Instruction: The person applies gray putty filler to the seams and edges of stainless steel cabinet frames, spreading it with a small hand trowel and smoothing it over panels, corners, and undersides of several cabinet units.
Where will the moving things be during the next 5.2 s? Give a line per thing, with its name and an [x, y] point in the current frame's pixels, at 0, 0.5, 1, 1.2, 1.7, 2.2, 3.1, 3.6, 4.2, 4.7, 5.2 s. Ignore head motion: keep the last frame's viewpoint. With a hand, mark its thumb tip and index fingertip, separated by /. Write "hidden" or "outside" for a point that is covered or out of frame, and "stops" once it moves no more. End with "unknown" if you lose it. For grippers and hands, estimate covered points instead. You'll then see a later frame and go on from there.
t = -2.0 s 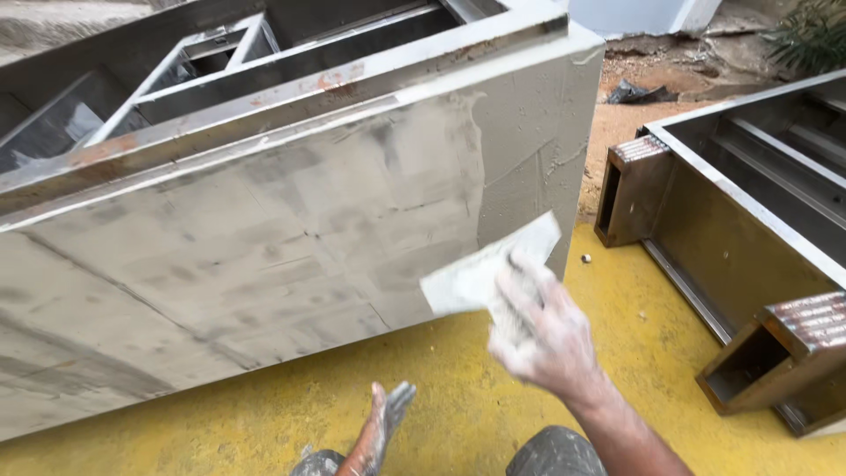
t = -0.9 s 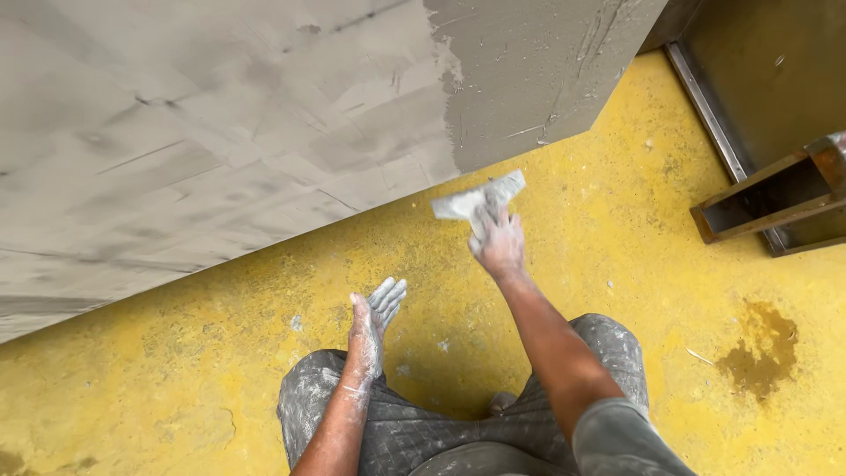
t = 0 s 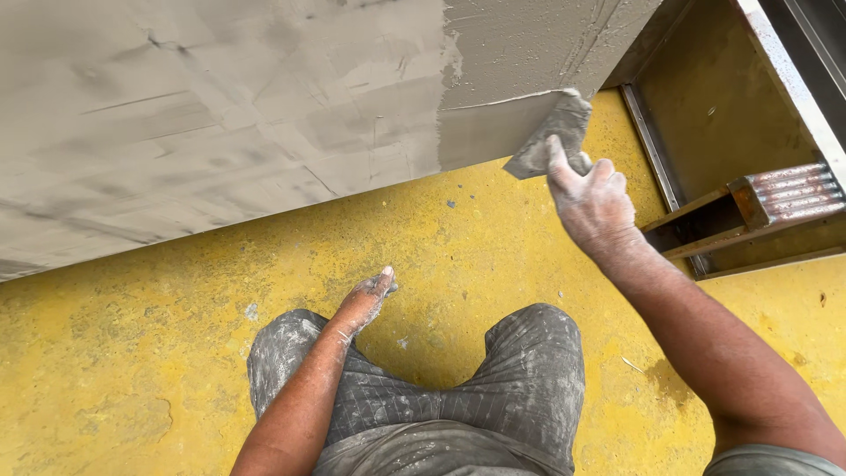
putty-covered hand trowel: [555, 136] [538, 219] [434, 314] [429, 135] [595, 62] [617, 220] [458, 247] [437, 90] outside outside [670, 140]
left hand: [402, 257]/[402, 273] [403, 250]/[465, 228] [258, 238]/[353, 184] [218, 251]/[313, 196] [322, 242]/[388, 232] [390, 270]/[444, 222] [364, 239]/[450, 217] [210, 257]/[299, 193] [325, 250]/[396, 232] [354, 229]/[419, 223] [364, 258]/[417, 215]
right hand: [578, 184]/[562, 160] [560, 267]/[551, 236] [487, 296]/[439, 288] [481, 186]/[443, 163] [620, 129]/[602, 97] [614, 255]/[615, 198] [488, 295]/[473, 246] [493, 163]/[442, 138] [756, 12]/outside outside [651, 212]/[632, 172]

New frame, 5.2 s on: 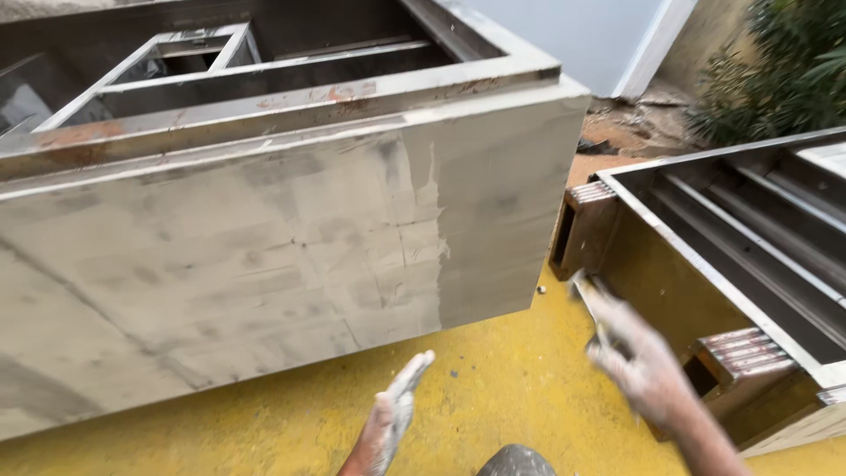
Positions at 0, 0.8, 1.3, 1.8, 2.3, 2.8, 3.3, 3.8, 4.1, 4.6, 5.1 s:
putty-covered hand trowel: [591, 301] [442, 399] [422, 380] [484, 141] [519, 257] [616, 145] [179, 358] [379, 306] [312, 196] [417, 257] [393, 160]
left hand: [381, 395]/[422, 367] [356, 371]/[439, 350] [216, 372]/[304, 314] [308, 384]/[380, 367] [323, 377]/[388, 367] [306, 378]/[372, 362] [203, 444]/[274, 390] [258, 429]/[306, 406] [301, 398]/[350, 385] [277, 408]/[328, 393] [280, 404]/[337, 393]
right hand: [594, 352]/[575, 325] [486, 448]/[464, 393] [454, 412]/[434, 378] [462, 198]/[479, 140] [527, 294]/[547, 243] [573, 163]/[581, 142] [206, 407]/[204, 402] [411, 348]/[390, 296] [370, 224]/[329, 200] [407, 302]/[398, 253] [372, 226]/[366, 180]

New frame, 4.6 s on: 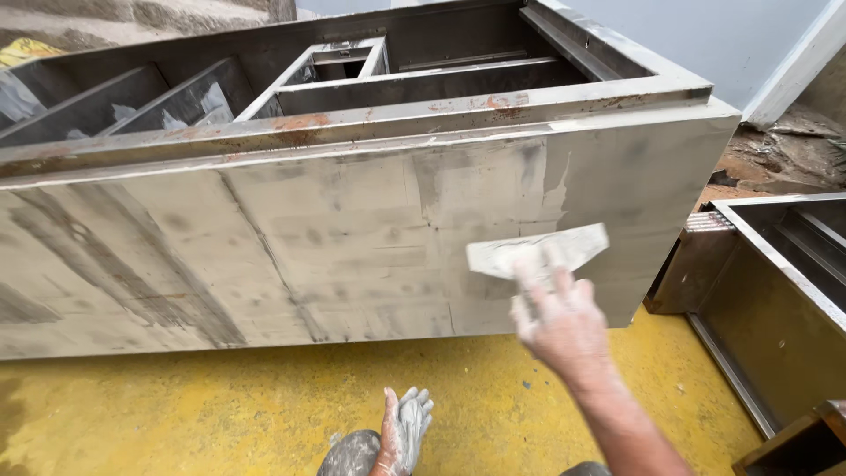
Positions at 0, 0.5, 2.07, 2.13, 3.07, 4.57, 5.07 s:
putty-covered hand trowel: [537, 257] [531, 164] [556, 185] [414, 209] hidden outside outside
left hand: [381, 373]/[420, 372] [383, 370]/[428, 374] [405, 371]/[450, 375] [405, 370]/[450, 373] [400, 404]/[442, 407] outside outside
right hand: [521, 297]/[520, 250] [501, 222]/[504, 180] [515, 217]/[502, 201] [400, 265]/[392, 248] unknown

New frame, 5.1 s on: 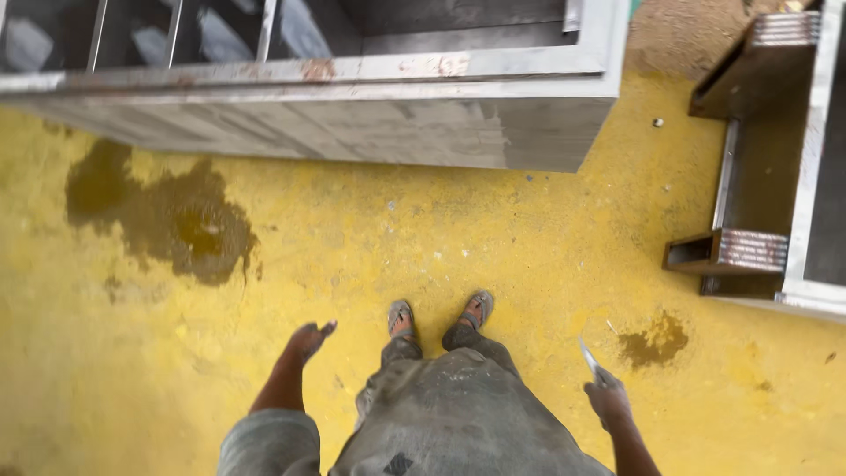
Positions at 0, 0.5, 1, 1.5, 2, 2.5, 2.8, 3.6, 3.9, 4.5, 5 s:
putty-covered hand trowel: [592, 365] [657, 447] [801, 330] [789, 337] [768, 338] [761, 320] [781, 336] outside outside outside [761, 312]
left hand: [354, 311]/[324, 315] [527, 280]/[516, 282] [771, 248]/[772, 259] [705, 236]/[678, 252] [703, 285]/[684, 305] [704, 281]/[683, 301] [712, 289]/[690, 308] [717, 308]/[697, 326] [724, 309]/[706, 328] [772, 289]/[744, 311] [692, 224]/[666, 249]
right hand: [571, 371]/[585, 347] [642, 447]/[649, 432] [791, 353]/[794, 327] [776, 359]/[790, 336] [758, 348]/[766, 329] [745, 344]/[755, 328] [768, 350]/[779, 333] [836, 361]/outside outside outside [745, 306]/[748, 308]

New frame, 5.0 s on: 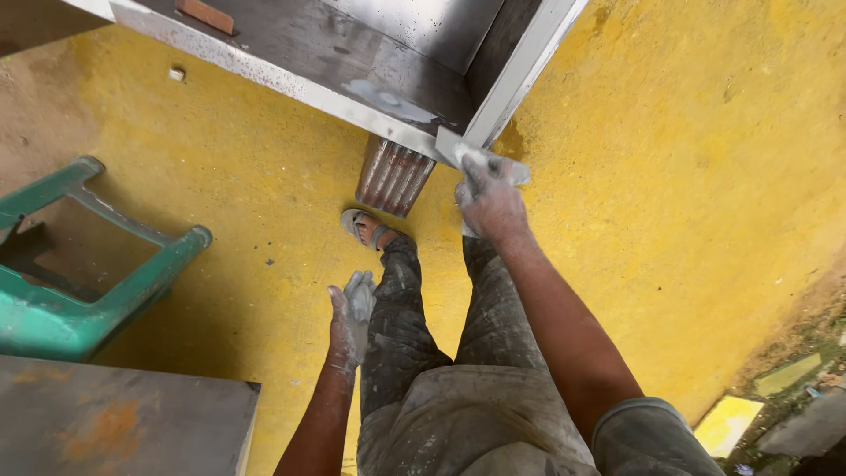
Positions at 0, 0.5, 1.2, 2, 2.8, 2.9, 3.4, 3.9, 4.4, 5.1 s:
putty-covered hand trowel: [476, 161] [467, 139] [428, 98] [403, 47] outside [414, 20] [435, 95] [368, 72] [326, 32] outside
left hand: [329, 280]/[363, 261] [353, 272]/[383, 241] [449, 245]/[464, 197] [439, 245]/[450, 200] [430, 244]/[440, 195] [427, 244]/[438, 194] [433, 247]/[448, 194] [434, 231]/[447, 178] [431, 230]/[443, 181] [426, 235]/[438, 184]
right hand: [460, 196]/[466, 168] [505, 173]/[472, 156] [473, 85]/[448, 101] [445, 31]/[420, 58] outside outside/[438, 26] [485, 77]/[458, 94] [420, 54]/[392, 79] [379, 5]/[355, 32] outside

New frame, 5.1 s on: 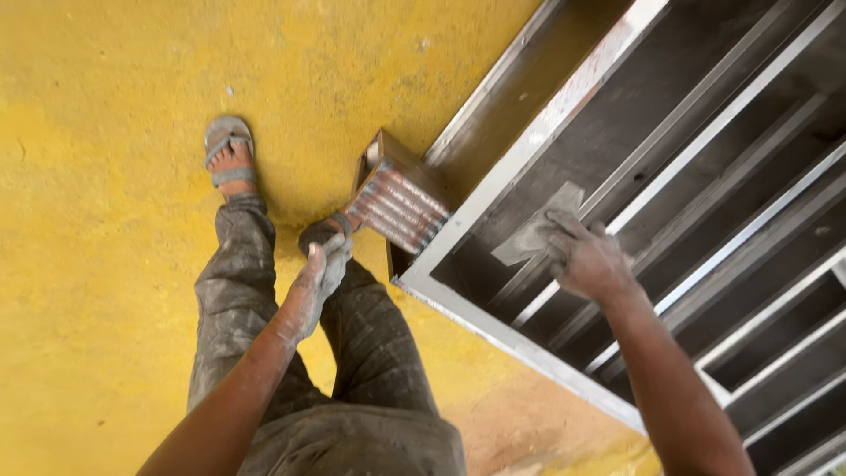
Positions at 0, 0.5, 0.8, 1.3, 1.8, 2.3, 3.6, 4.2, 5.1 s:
putty-covered hand trowel: [543, 227] [495, 220] [411, 339] [535, 369] [392, 332] [450, 354] [453, 329] [560, 179] [819, 18]
left hand: [311, 244]/[343, 237] [301, 247]/[330, 238] [346, 248]/[354, 230] [316, 248]/[307, 231] [346, 234]/[337, 214] [288, 228]/[265, 217] [294, 208]/[310, 214] outside outside
right hand: [560, 251]/[545, 230] [478, 239]/[490, 222] [392, 357]/[385, 349] [506, 359]/[524, 355] [367, 354]/[376, 334] [423, 379]/[446, 356] [450, 338]/[451, 317] [584, 171]/[548, 115] outside/[790, 10]

